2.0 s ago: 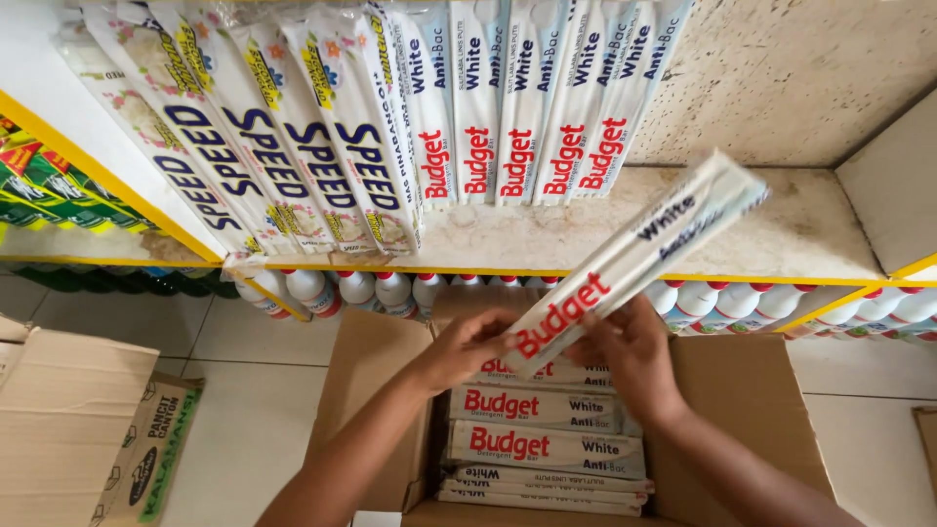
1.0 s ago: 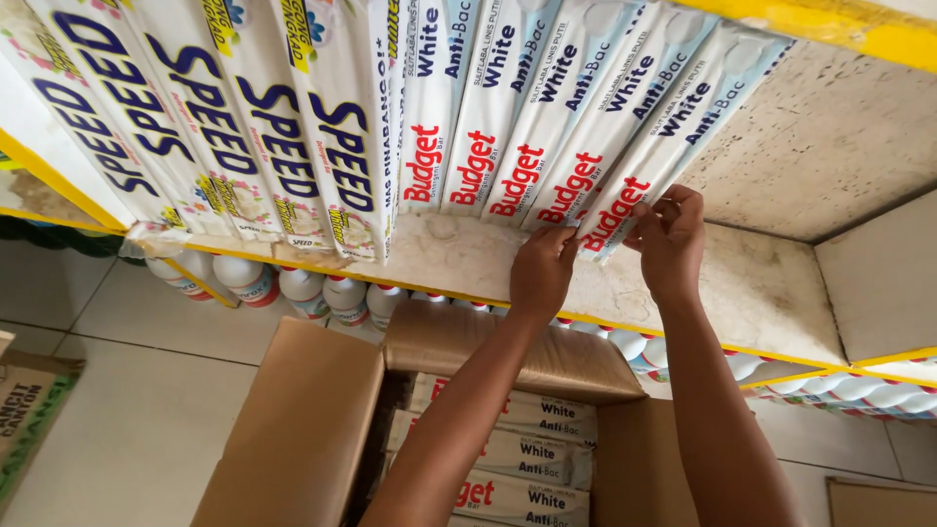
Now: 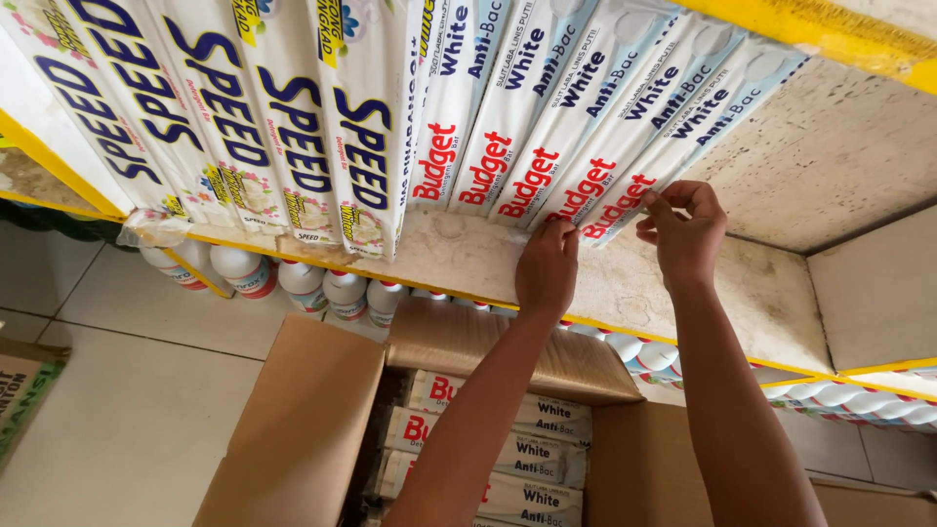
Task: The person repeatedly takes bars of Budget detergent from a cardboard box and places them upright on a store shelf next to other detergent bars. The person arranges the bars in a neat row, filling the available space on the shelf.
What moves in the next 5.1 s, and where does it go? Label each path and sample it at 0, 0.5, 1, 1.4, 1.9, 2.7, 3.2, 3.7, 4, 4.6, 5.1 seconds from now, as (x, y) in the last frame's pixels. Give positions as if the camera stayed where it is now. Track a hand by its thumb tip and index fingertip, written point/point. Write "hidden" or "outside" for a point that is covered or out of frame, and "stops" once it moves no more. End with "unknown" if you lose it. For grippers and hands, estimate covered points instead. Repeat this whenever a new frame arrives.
white Budget detergent bar: (682, 143) (685, 145) (662, 155) stops
white Budget detergent bar: (505, 451) (505, 451) (505, 451) (505, 451) (512, 451) (534, 454) (588, 324) (474, 139) (450, 114) (491, 179) (468, 110)
left hand: (576, 231)/(570, 232) (577, 227)/(569, 228) (576, 287)/(567, 286) (470, 423)/(456, 426) (449, 389)/(434, 369) (427, 468)/(429, 442) (450, 400)/(451, 389) (450, 292)/(424, 240) (457, 267)/(431, 218) (514, 376)/(474, 301) (489, 297)/(447, 231)
right hand: (649, 194)/(662, 196) (656, 196)/(675, 190) (585, 379)/(587, 365) (515, 466)/(509, 451) (512, 440)/(504, 439) (511, 469)/(503, 468) (543, 375)/(545, 352) (478, 190)/(498, 200) (446, 164)/(463, 170) (489, 229)/(499, 231) (461, 148)/(470, 154)

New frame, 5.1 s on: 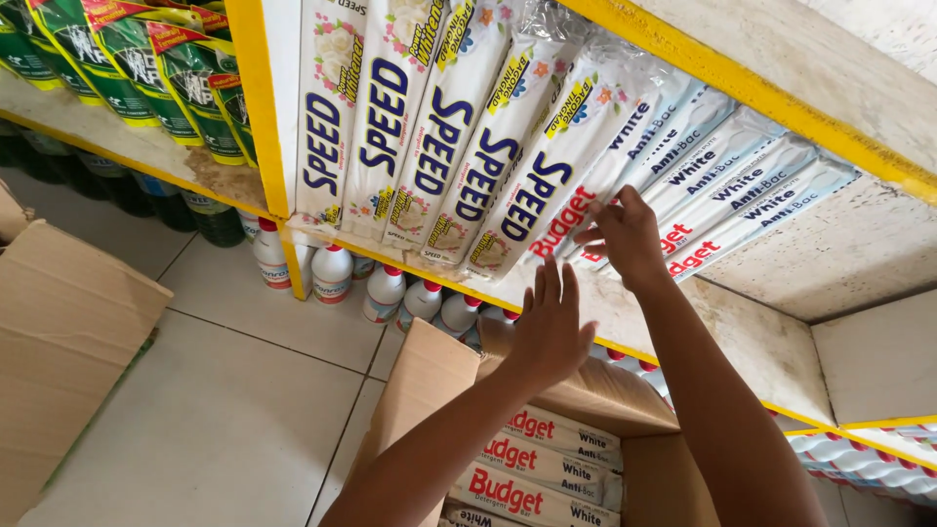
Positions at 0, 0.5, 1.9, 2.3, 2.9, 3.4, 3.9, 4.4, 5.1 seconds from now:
white Budget detergent bar: (539, 465) (539, 465) (539, 465) (539, 465) (539, 465) (539, 465) (543, 475) (558, 498) (616, 390)
left hand: (595, 326)/(566, 266) (568, 293)/(550, 245) (563, 288)/(541, 237) (563, 287)/(544, 237) (557, 400)/(547, 401) (508, 503)/(506, 481) (521, 507)/(516, 491) (535, 486)/(534, 477) (587, 416)/(590, 399)
right hand: (593, 203)/(595, 209) (583, 201)/(579, 201) (587, 195)/(631, 117) (595, 195)/(631, 116) (594, 438)/(591, 424) outside outside outside (605, 435)/(605, 411)

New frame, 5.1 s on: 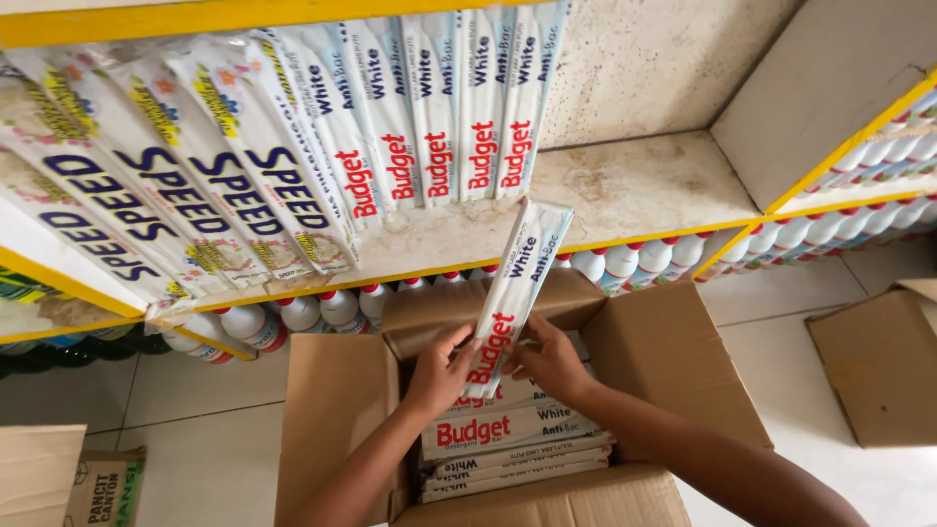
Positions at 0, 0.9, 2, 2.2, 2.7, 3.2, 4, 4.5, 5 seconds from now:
white Budget detergent bar: (514, 300) (427, 128) (407, 100) (407, 100) (405, 99) (400, 102) (391, 119) stops
left hand: (479, 342)/(481, 324) (400, 222)/(386, 187) (396, 214)/(379, 176) (395, 213)/(372, 174) (397, 217)/(372, 174) (405, 233)/(394, 194) (456, 267)/(450, 272) (445, 397)/(440, 389) (449, 380)/(436, 372)
right hand: (507, 348)/(504, 326) (435, 190)/(443, 190) (406, 155)/(414, 151) (404, 117)/(413, 85) (402, 96)/(405, 63) (388, 102)/(384, 39) (469, 237)/(461, 209) (523, 411)/(515, 412) (514, 406)/(506, 415)

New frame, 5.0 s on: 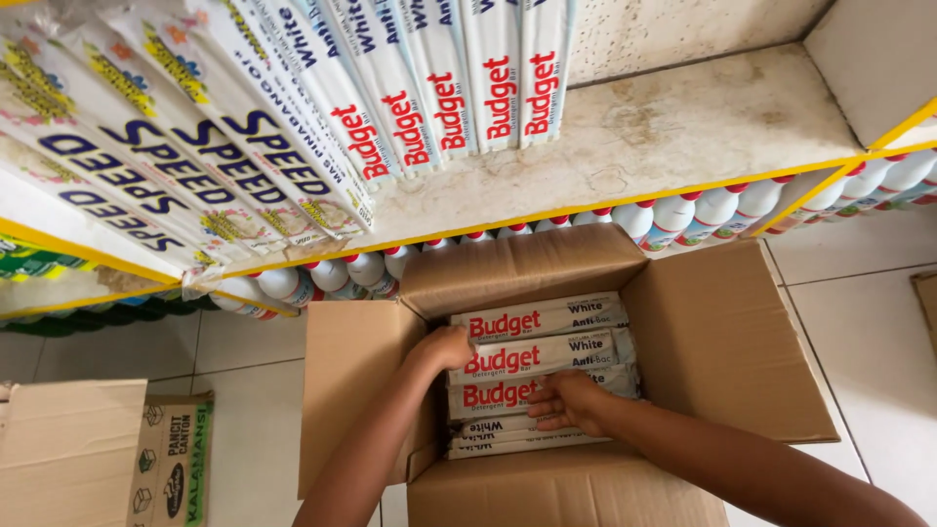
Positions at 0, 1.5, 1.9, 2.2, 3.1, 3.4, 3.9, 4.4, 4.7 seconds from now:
white Budget detergent bar: (539, 356) (529, 316) (518, 244) (488, 169) (428, 43) (428, 43) (443, 42) (428, 52) (428, 56)
left hand: (475, 348)/(463, 338) (436, 385)/(446, 369) (468, 338)/(469, 317) (467, 274)/(465, 266) (408, 159)/(404, 144) (407, 148)/(397, 136) (402, 144)/(392, 146) (403, 143)/(398, 153) (403, 144)/(395, 154)
right hand: (542, 378)/(535, 386) (658, 222)/(607, 219) (558, 146)/(533, 140) (476, 24)/(466, 25) outside outside (368, 63)/outside (381, 74)/outside (397, 73)/outside

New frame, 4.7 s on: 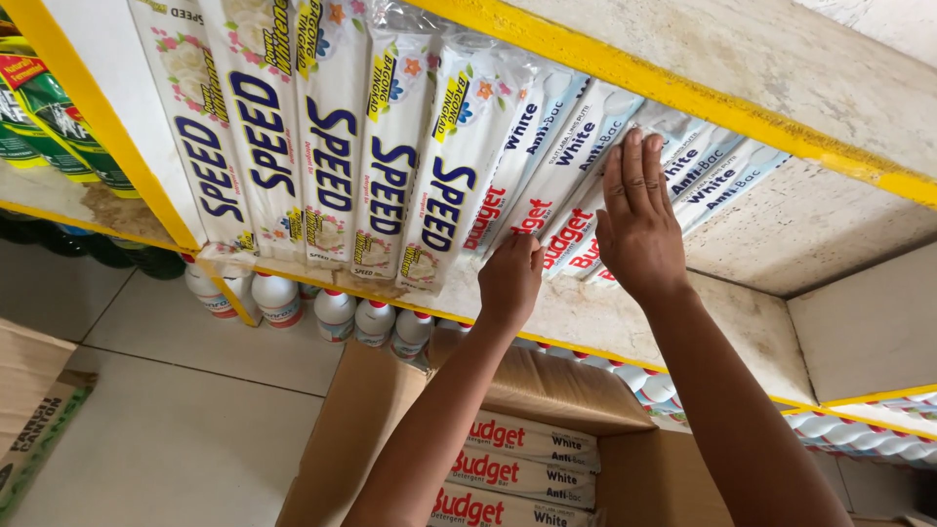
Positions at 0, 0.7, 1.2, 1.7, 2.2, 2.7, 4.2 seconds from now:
white Budget detergent bar: (524, 441) (524, 441) (524, 441) (525, 436) (527, 452) (568, 391) (496, 179)
left hand: (543, 249)/(532, 254) (573, 316)/(556, 321) (477, 438)/(468, 422) (485, 416)/(456, 398) (488, 449)/(482, 446) (519, 495)/(513, 460) (495, 299)/(489, 261)
right hand: (606, 210)/(616, 149) (596, 370)/(596, 335) (568, 488)/(558, 477) (552, 485)/(548, 481) (556, 474)/(544, 473) (612, 446)/(612, 417) (521, 235)/(548, 196)

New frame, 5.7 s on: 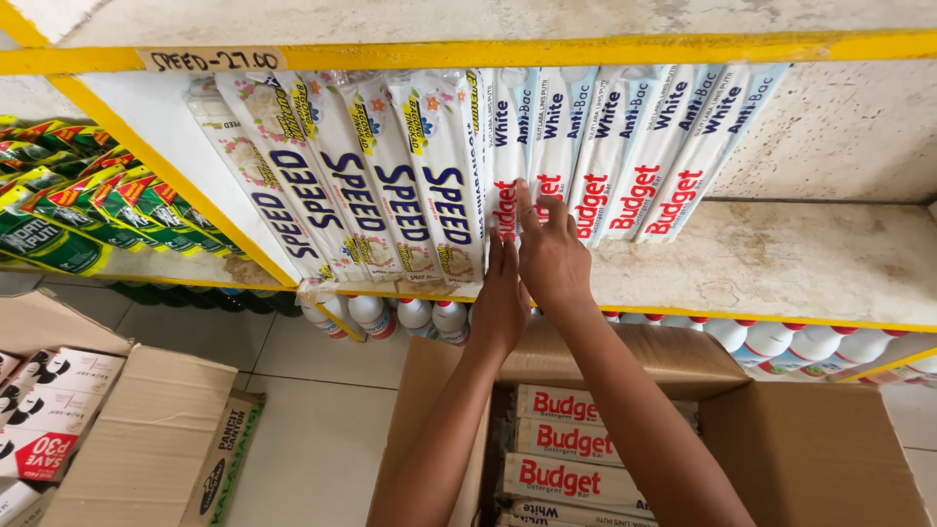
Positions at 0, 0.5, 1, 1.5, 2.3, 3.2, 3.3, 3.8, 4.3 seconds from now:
white Budget detergent bar: (589, 483) (589, 483) (599, 496) (596, 506) (617, 434) (567, 184) (563, 179) (555, 179) (554, 177)
left hand: (524, 279)/(505, 236) (584, 382)/(574, 387) (529, 490)/(529, 456) (549, 494)/(571, 479) (557, 468)/(573, 451) (538, 270)/(528, 233) (536, 268)/(524, 230) (533, 268)/(519, 223) (539, 285)/(528, 240)
right hand: (516, 244)/(525, 183) (611, 387)/(605, 375) (669, 511)/(651, 482) (668, 510)/(657, 494) (581, 502)/(577, 488) (563, 251)/(565, 243) (559, 242)/(562, 235) (553, 235)/(563, 234) (554, 226)/(571, 221)

